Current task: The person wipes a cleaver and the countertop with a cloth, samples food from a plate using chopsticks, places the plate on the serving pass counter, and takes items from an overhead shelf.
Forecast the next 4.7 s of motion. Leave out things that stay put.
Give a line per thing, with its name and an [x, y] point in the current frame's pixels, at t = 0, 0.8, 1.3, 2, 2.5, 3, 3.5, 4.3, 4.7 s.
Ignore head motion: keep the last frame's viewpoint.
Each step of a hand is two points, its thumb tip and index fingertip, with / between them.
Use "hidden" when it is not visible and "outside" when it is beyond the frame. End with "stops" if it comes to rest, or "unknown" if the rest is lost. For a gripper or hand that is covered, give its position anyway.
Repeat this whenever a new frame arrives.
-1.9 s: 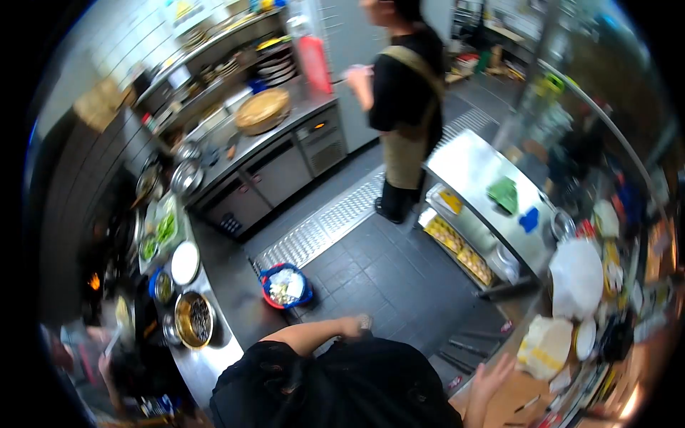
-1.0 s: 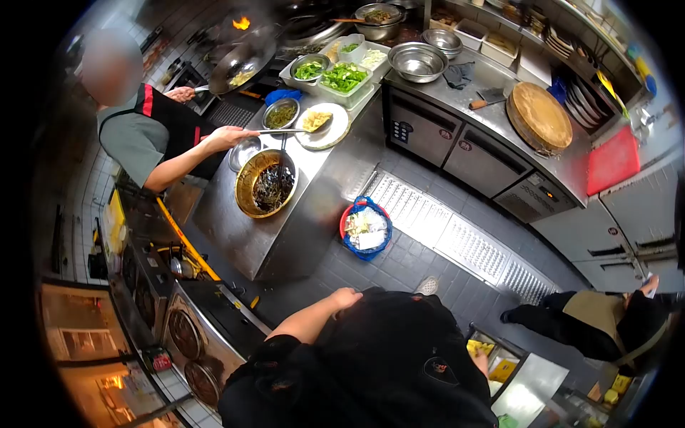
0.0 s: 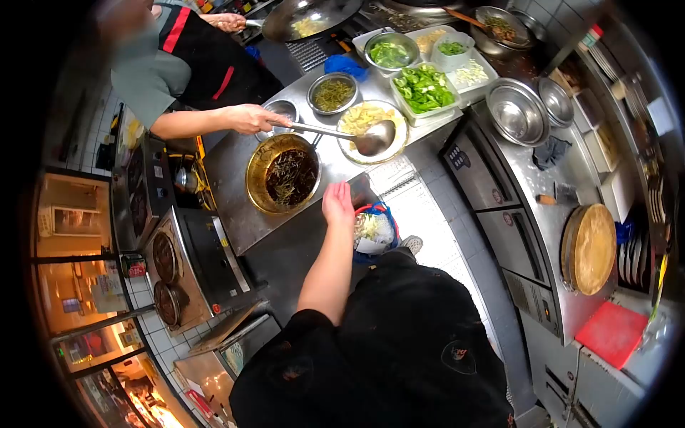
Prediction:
brass-colored mixing bowl: [283, 173] [255, 193] [260, 187] stops
small steel bowl: [278, 116] [278, 116] [278, 116] [331, 169] [528, 128] [521, 117] stops
cleaver with wooden handle: [561, 196] [561, 196] [561, 196] [561, 196] [561, 196] [558, 194] [556, 195] [494, 150] [519, 137]
gray and purple cloth: [550, 152] [550, 152] [550, 152] [550, 152] [550, 152] [550, 152] [550, 152] [549, 149] [553, 184]
left hand: [330, 185]/[333, 182] [262, 227]/[268, 225] [307, 147]/[286, 144] [350, 193]/[345, 193] [545, 155]/[544, 147] [556, 205]/[560, 194] [556, 212]/[553, 206] [507, 205]/[506, 199] [521, 186]/[522, 181]
right hand: [480, 337]/[482, 336] [508, 284]/[512, 283] [508, 310]/[514, 310] [508, 300]/[513, 299] [532, 301]/[535, 299] [505, 354]/[504, 356] [552, 336]/[556, 340] [550, 154]/[557, 141] [568, 186]/[569, 180]

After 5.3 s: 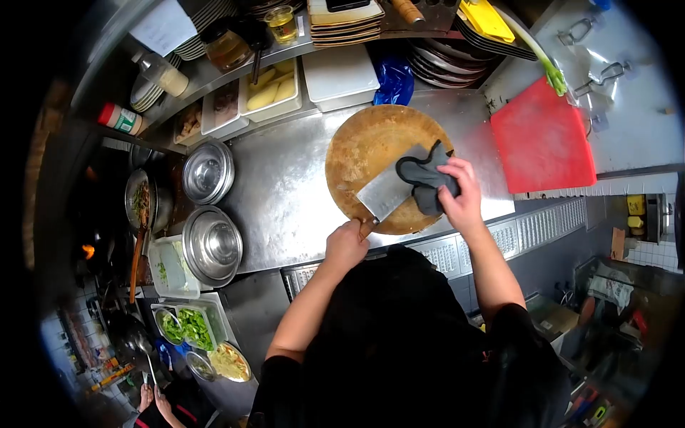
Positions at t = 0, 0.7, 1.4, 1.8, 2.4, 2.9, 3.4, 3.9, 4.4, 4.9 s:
cleaver with wooden handle: [387, 190] [389, 194] [381, 179] [356, 186] [351, 180] [321, 74] [333, 76] stops
gray and purple cloth: [428, 178] [422, 144] [462, 128] [374, 137] [393, 115] [468, 155] [453, 163] [370, 189] [368, 179] [366, 203]
round wooden chopping block: [389, 168] [389, 168] [389, 168] [389, 168] [389, 168] [389, 168] [389, 169] [305, 195] [296, 186] [296, 186]
left hand: [362, 240]/[357, 232] [371, 239]/[364, 230] [359, 247]/[358, 242] [343, 242]/[344, 236] [336, 243]/[336, 239] [334, 109]/[322, 105] [368, 193]/[359, 174] [281, 216]/[268, 202] [371, 186]/[368, 180] [340, 192]/[351, 181]
right hand: [443, 188]/[440, 170] [428, 166]/[421, 153] [474, 128]/[472, 115] [393, 152]/[376, 140] [408, 126]/[398, 112] [487, 150]/[487, 140] [458, 156]/[450, 151] [374, 187]/[370, 180] [384, 177]/[377, 159] [396, 97]/[405, 96]

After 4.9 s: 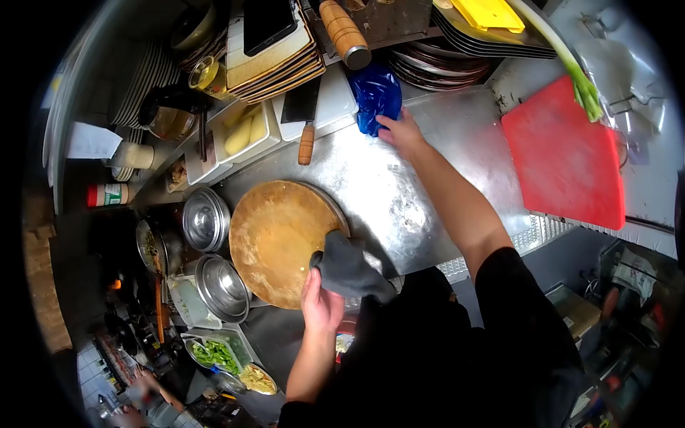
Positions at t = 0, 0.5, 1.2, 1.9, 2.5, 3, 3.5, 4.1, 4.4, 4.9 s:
gray and purple cloth: [349, 267] [360, 208] [424, 125] [469, 121] [487, 161] [507, 189] [472, 205] [390, 234] [392, 232] [369, 277]
blue plastic bag: [377, 98] [375, 81] stops
left hand: [314, 271]/[327, 253] [350, 217]/[349, 215] [459, 110]/[451, 110] [506, 133]/[502, 126] [517, 188]/[516, 182] [504, 217]/[515, 206] [453, 191]/[470, 187] [406, 244]/[388, 219] [410, 248]/[402, 226] [367, 292]/[371, 276]
right hand: [380, 119]/[394, 110] [412, 121]/[409, 106] [486, 323]/[487, 314] [454, 350]/[456, 342] [468, 328]/[470, 319] [520, 224]/[525, 211] [472, 243]/[476, 233] [397, 269]/[394, 256] [448, 283]/[440, 276] [460, 308]/[448, 303]

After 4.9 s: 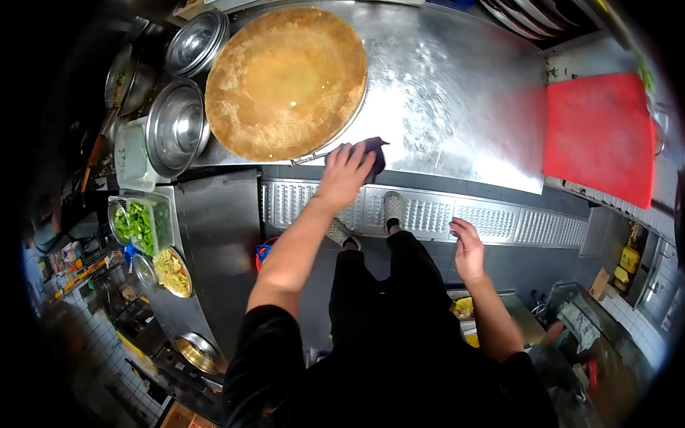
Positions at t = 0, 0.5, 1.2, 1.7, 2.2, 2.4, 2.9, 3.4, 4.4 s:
gray and purple cloth: [367, 156] [222, 288] [216, 295] [210, 222] [230, 192] [280, 132] [345, 33] [254, 30] [217, 187]
round wooden chopping block: [286, 83] [286, 83] [277, 85] [389, 83] [472, 101] [473, 96] stops
left hand: [355, 176]/[371, 154] [228, 293]/[217, 286] [201, 305]/[206, 298] [177, 247]/[190, 244] [196, 203]/[214, 202] [261, 128]/[278, 142] [385, 41]/[389, 19] [281, 11]/[262, 6] [206, 186]/[204, 187]
right hand: [462, 237]/[453, 225] [346, 186]/[353, 166] [328, 156]/[317, 162] [497, 74]/[494, 75] [552, 105]/[548, 109] [555, 105]/[557, 103] [548, 219]/[559, 210] [525, 259]/[530, 246] [525, 236]/[526, 224]

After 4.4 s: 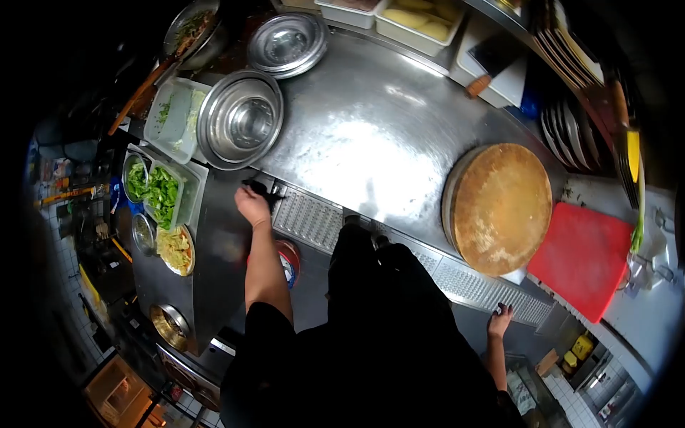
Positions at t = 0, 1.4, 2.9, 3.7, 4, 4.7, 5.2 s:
gray and purple cloth: [260, 194] [249, 262] [374, 68] [382, 67] stops
pair of dark chopsticks: hidden hidden hidden outside [454, 6] [351, 137] [317, 109]
left hand: [249, 188]/[246, 188] [253, 290]/[252, 287] [271, 277]/[268, 275] [263, 238]/[261, 237] [252, 245]/[251, 241] [236, 271]/[235, 265] [236, 275]/[234, 270]
right hand: [496, 313]/[500, 304] [437, 295]/[440, 287] [345, 99]/[352, 71] [457, 1]/outside [448, 39]/[453, 32] [342, 131]/[347, 129] [295, 121]/[299, 114]

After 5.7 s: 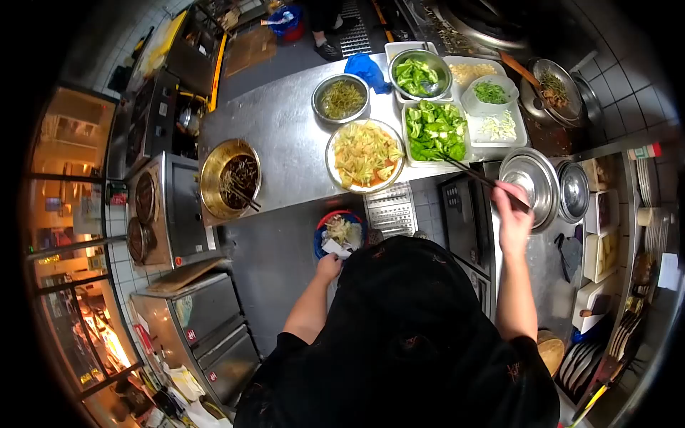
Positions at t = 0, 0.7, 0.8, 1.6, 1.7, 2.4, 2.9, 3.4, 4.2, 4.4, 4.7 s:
pair of dark chopsticks: [484, 181] [365, 175] [364, 172] [378, 159] [385, 150] [410, 131] [415, 147] [411, 150] [385, 123] [381, 114] [356, 126]
left hand: [342, 260]/[339, 257] [322, 282]/[320, 281] [322, 277]/[320, 276] [329, 286]/[327, 284] [329, 284]/[327, 283] [329, 281]/[327, 278] [328, 277]/[326, 274] [326, 276]/[324, 275] [327, 283]/[325, 284] stops
right hand: [498, 192]/[498, 186] [374, 179]/[369, 171] [370, 175]/[366, 169] [392, 152]/[390, 150] [399, 145]/[398, 142] [419, 128]/[417, 124] [422, 145]/[422, 141] [416, 153]/[411, 146] [390, 125]/[387, 119] [385, 117]/[382, 111] [358, 129]/[353, 124]

